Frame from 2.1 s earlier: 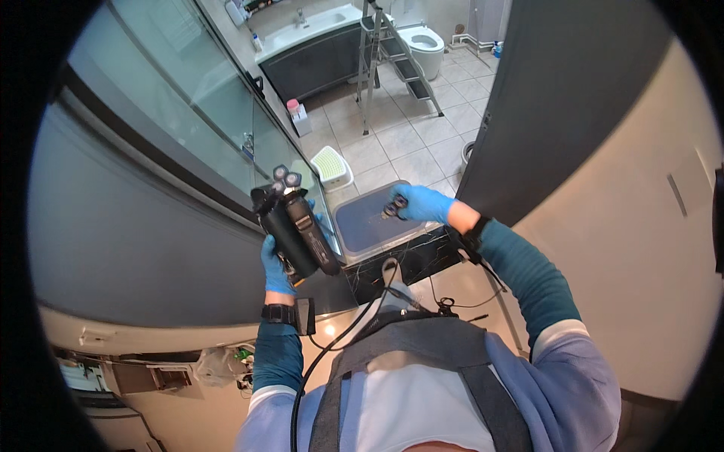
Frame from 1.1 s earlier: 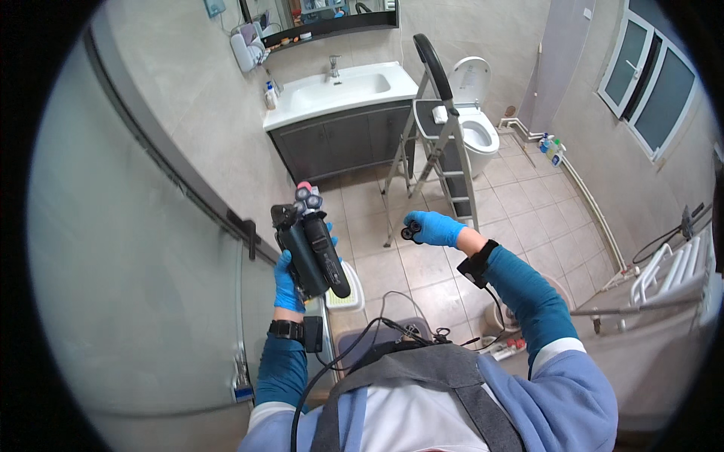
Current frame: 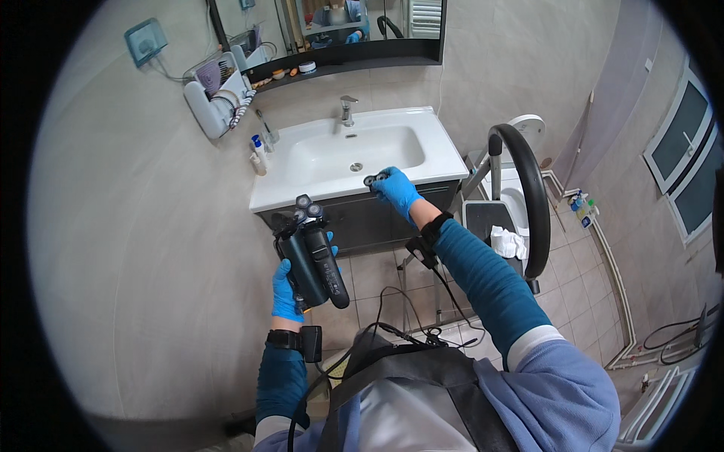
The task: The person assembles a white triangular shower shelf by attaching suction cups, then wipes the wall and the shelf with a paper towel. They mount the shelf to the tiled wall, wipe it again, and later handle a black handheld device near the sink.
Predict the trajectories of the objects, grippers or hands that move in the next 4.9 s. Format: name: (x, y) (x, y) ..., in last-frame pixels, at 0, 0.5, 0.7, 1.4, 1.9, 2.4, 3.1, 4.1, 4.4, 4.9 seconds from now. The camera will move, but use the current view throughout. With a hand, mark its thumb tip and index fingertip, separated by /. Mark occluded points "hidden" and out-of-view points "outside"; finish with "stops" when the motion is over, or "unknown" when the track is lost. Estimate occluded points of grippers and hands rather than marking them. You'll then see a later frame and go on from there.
small black rotary shaver head: (374, 180) (398, 114) (409, 87) (414, 67) (418, 68) (413, 56) stops
black three-head electric shaver: (322, 255) (331, 166) (329, 139) (343, 114) (350, 101) (356, 104) (381, 67) (389, 61) (387, 60) (379, 54)
dark teal electric shaver: (300, 263) (314, 175) (316, 147) (328, 123) (337, 111) (345, 119) (346, 113) (331, 121) (332, 121) (344, 112)
left hand: (286, 260)/(315, 231) (305, 167)/(332, 161) (309, 139)/(335, 140) (322, 114)/(341, 120) (330, 100)/(347, 105) (337, 111)/(348, 115) (338, 108)/(352, 107) (323, 117)/(336, 118) (323, 114)/(335, 117) (338, 110)/(343, 112)
right hand: (370, 183)/(376, 177) (395, 118)/(400, 113) (407, 90)/(409, 89) (418, 66)/(420, 67) (417, 59)/(423, 58) (354, 109)/(361, 105) (392, 75)/(388, 64) (398, 64)/(394, 59) (397, 60)/(391, 52) (346, 108)/(351, 110)

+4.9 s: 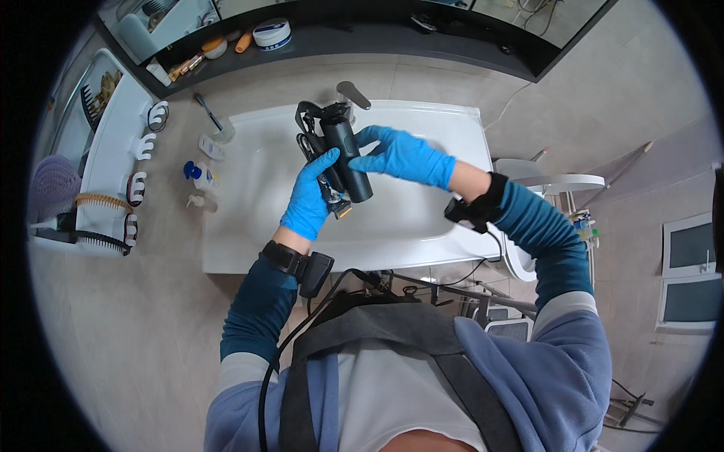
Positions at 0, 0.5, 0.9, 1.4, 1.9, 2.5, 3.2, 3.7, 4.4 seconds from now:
dark teal electric shaver: (346, 155) (387, 128) (457, 88) (431, 122) (456, 116) (461, 124) (483, 48) (492, 46) (499, 48)
black curved razor holder: (313, 133) (327, 134) (350, 121) (373, 111) (388, 136) (410, 144) (385, 134) (382, 133) (386, 128)
silver and orange manual razor: (325, 181) (332, 175) (334, 165) (364, 149) (356, 181) (363, 174) (338, 171) (336, 170) (342, 164)
left hand: (334, 152)/(345, 145) (341, 149)/(349, 139) (359, 144)/(362, 130) (374, 105)/(389, 112) (369, 129)/(412, 150) (391, 152)/(403, 153) (364, 152)/(375, 148) (359, 151)/(371, 148) (366, 143)/(377, 139)
right hand: (353, 162)/(362, 144) (382, 146)/(388, 118) (449, 100)/(453, 75) (404, 126)/(415, 112) (439, 110)/(436, 100) (439, 117)/(439, 115) (493, 53)/(480, 36) (492, 58)/(492, 33) (430, 97)/(425, 104)

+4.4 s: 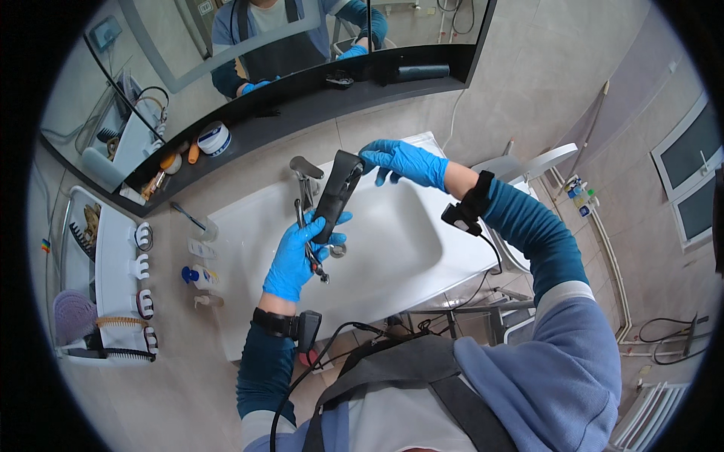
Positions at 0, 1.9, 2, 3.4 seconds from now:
black curved razor holder: (336, 197) (341, 98) stops
silver and orange manual razor: (309, 242) (301, 182) (300, 182) (381, 139)
left hand: (321, 217)/(333, 207) (291, 158)/(307, 145) (289, 156)/(305, 143) (361, 149)/(366, 138)
right hand: (366, 152)/(366, 158) (347, 120)/(344, 107) (347, 118)/(342, 105) (397, 138)/(401, 136)

